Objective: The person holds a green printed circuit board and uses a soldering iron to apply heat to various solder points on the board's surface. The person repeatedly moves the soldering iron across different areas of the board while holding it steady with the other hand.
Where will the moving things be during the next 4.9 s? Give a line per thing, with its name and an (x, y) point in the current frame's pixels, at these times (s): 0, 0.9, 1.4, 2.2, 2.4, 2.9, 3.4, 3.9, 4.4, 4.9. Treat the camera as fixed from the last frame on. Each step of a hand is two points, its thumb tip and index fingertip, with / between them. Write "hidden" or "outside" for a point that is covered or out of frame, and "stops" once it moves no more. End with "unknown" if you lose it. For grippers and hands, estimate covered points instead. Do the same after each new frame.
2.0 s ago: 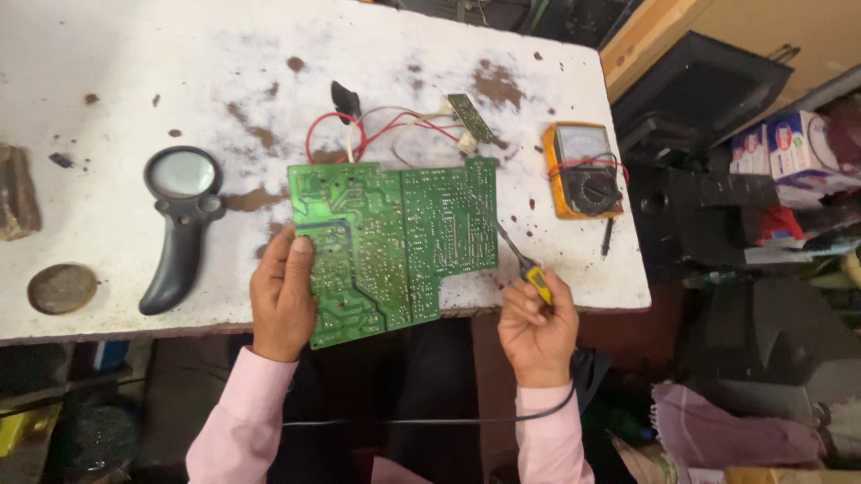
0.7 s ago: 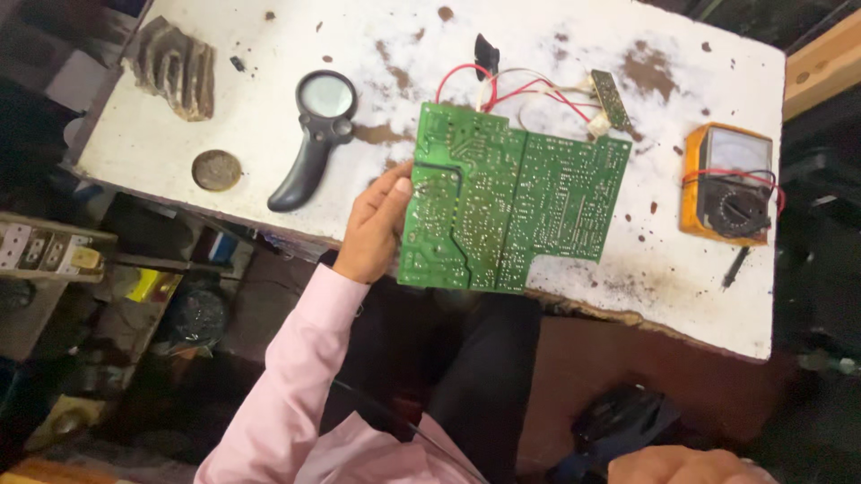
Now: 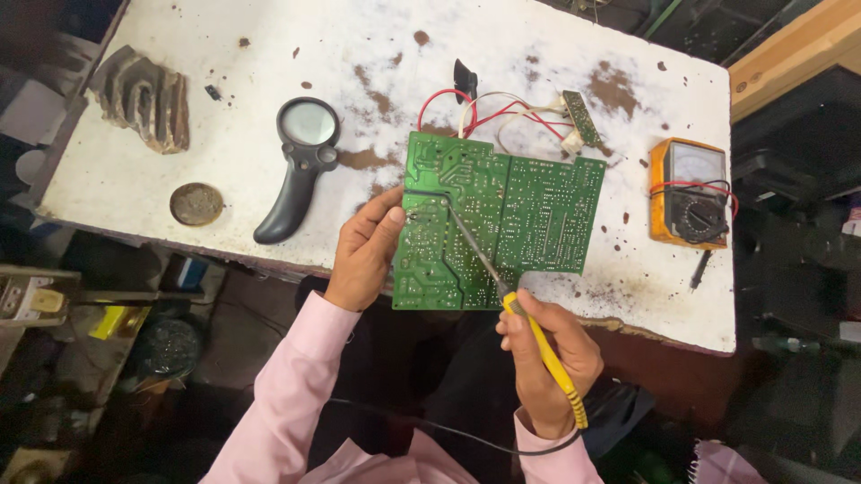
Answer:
yellow soldering iron: (517, 309) (492, 313) (498, 306) (499, 306) (496, 305) (496, 308) (498, 307) stops
right hand: (516, 318)/(524, 294) (486, 320)/(498, 299) (494, 314)/(504, 292) (494, 314)/(503, 293) (493, 315)/(502, 291) (494, 313)/(501, 292) (496, 313)/(504, 292) stops

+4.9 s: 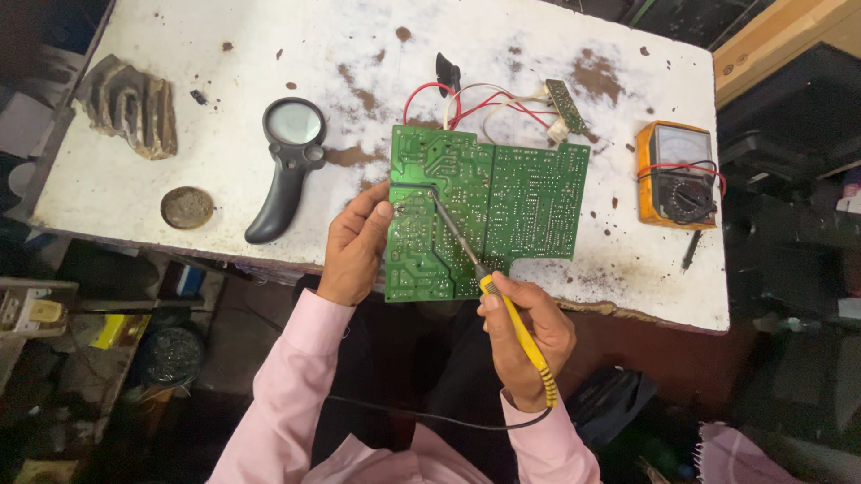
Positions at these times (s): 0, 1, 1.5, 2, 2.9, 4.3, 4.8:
large green circuit board: (483, 212) (485, 213) (485, 214) (486, 214) (485, 214) (448, 213) (478, 211)
yellow soldering iron: (494, 292) (498, 289) (496, 292) (489, 297) (501, 290) (649, 375) (491, 300)
left hand: (384, 209)/(398, 186) (391, 210)/(402, 183) (394, 215)/(402, 186) (395, 215)/(403, 186) (394, 215)/(404, 184) (369, 213)/(378, 200) (383, 214)/(392, 184)
right hand: (492, 300)/(498, 278) (503, 297)/(501, 279) (498, 300)/(501, 280) (489, 303)/(496, 283) (508, 296)/(506, 279) (669, 384)/(659, 366) (488, 308)/(496, 285)

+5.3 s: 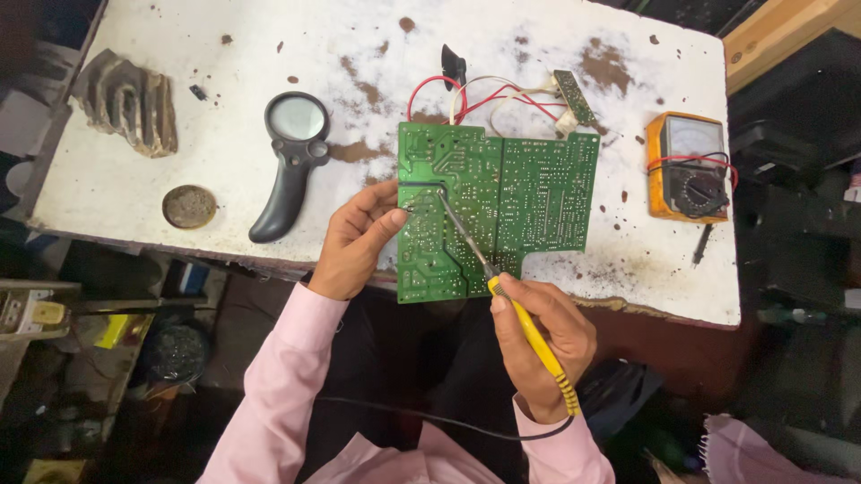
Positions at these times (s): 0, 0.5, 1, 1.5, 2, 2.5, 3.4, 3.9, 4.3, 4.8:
large green circuit board: (494, 210) (492, 211) (493, 210) (492, 211) (474, 214) (465, 209) (490, 211) stops
yellow soldering iron: (502, 293) (506, 291) (517, 285) (510, 286) (625, 344) (646, 359) (500, 293) stops
left hand: (399, 214)/(408, 182) (399, 217)/(409, 184) (400, 216)/(409, 183) (401, 216)/(408, 182) (388, 219)/(398, 195) (385, 216)/(394, 199) (402, 221)/(407, 183) stops
right hand: (500, 299)/(508, 276) (506, 298)/(512, 276) (526, 291)/(521, 274) (518, 292)/(515, 275) (648, 352)/(628, 336) (668, 367)/(657, 350) (500, 300)/(506, 276) stops

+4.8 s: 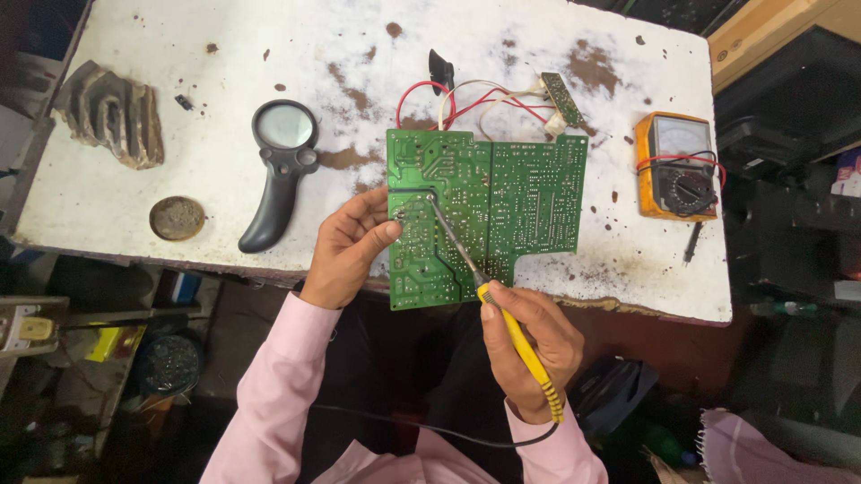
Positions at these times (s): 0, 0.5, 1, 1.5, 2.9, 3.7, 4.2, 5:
large green circuit board: (483, 216) (482, 216) (482, 215) (483, 216) (446, 210) (481, 214) stops
yellow soldering iron: (491, 298) (493, 296) (498, 292) (498, 292) (634, 362) (499, 295) (493, 293) (477, 296)
left hand: (396, 229)/(398, 187) (395, 227)/(398, 188) (394, 227)/(397, 188) (396, 228)/(398, 189) (372, 230)/(378, 202) (393, 227)/(397, 188) stops
right hand: (489, 306)/(496, 283) (493, 304)/(499, 283) (502, 302)/(505, 281) (505, 301)/(505, 280) (656, 371)/(645, 356) (497, 302)/(503, 279) (494, 299)/(498, 277) (469, 299)/(474, 277)

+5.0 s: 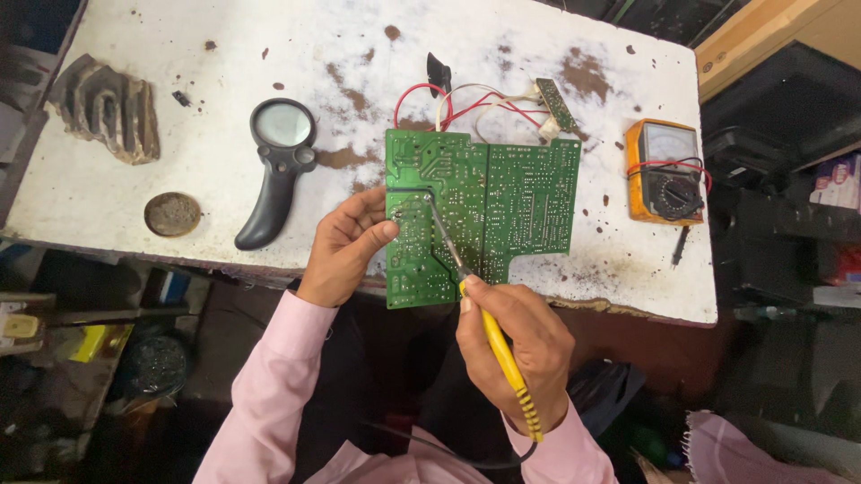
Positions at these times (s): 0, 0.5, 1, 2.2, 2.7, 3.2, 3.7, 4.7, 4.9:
large green circuit board: (478, 216) (478, 216) (478, 216) (492, 197) (484, 196) (483, 213) stops
yellow soldering iron: (475, 296) (473, 297) (502, 286) (328, 256) (239, 225) (515, 271) (497, 293) (487, 298) (487, 298)
left hand: (394, 227)/(398, 188) (393, 228)/(397, 188) (392, 226)/(396, 188) (411, 203)/(415, 168) (420, 210)/(410, 168) (408, 226)/(411, 185) (400, 228)/(404, 187) stops
right hand: (467, 299)/(473, 277) (472, 301)/(479, 283) (514, 288)/(507, 275) (325, 268)/(326, 240) (218, 223)/(223, 206) (523, 276)/(521, 256) (496, 298)/(502, 280) (490, 303)/(494, 284) (489, 303)/(494, 284)

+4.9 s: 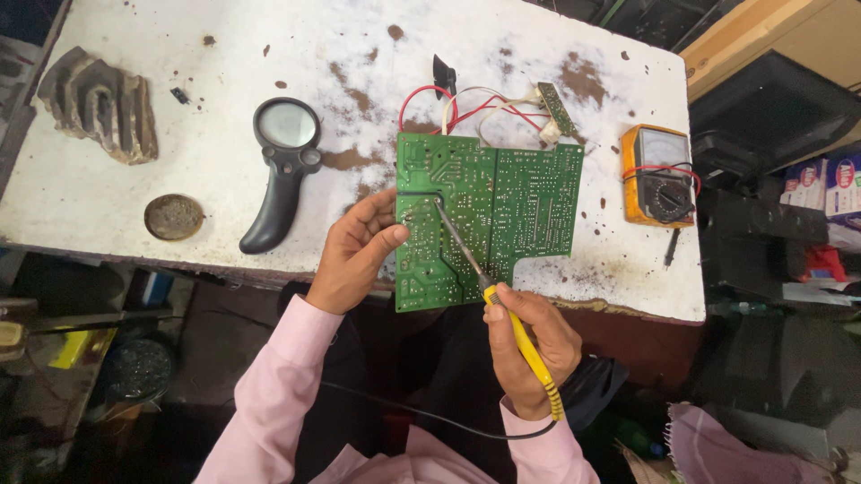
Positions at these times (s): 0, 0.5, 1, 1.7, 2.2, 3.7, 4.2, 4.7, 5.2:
yellow soldering iron: (496, 301) (503, 298) (500, 296) (615, 356) (542, 285) (530, 127) (506, 107) stops
left hand: (404, 231)/(407, 188) (403, 230)/(406, 188) (402, 229)/(405, 186) (397, 231)/(400, 191) (398, 228)/(402, 190) (400, 216)/(408, 186) stops
right hand: (498, 306)/(503, 287) (509, 306)/(511, 287) (507, 304)/(508, 286) (634, 351)/(620, 352) (562, 290)/(551, 278) (531, 98)/(527, 118) (492, 80)/(495, 105) (496, 76)/(495, 97) (497, 73)/(502, 94)

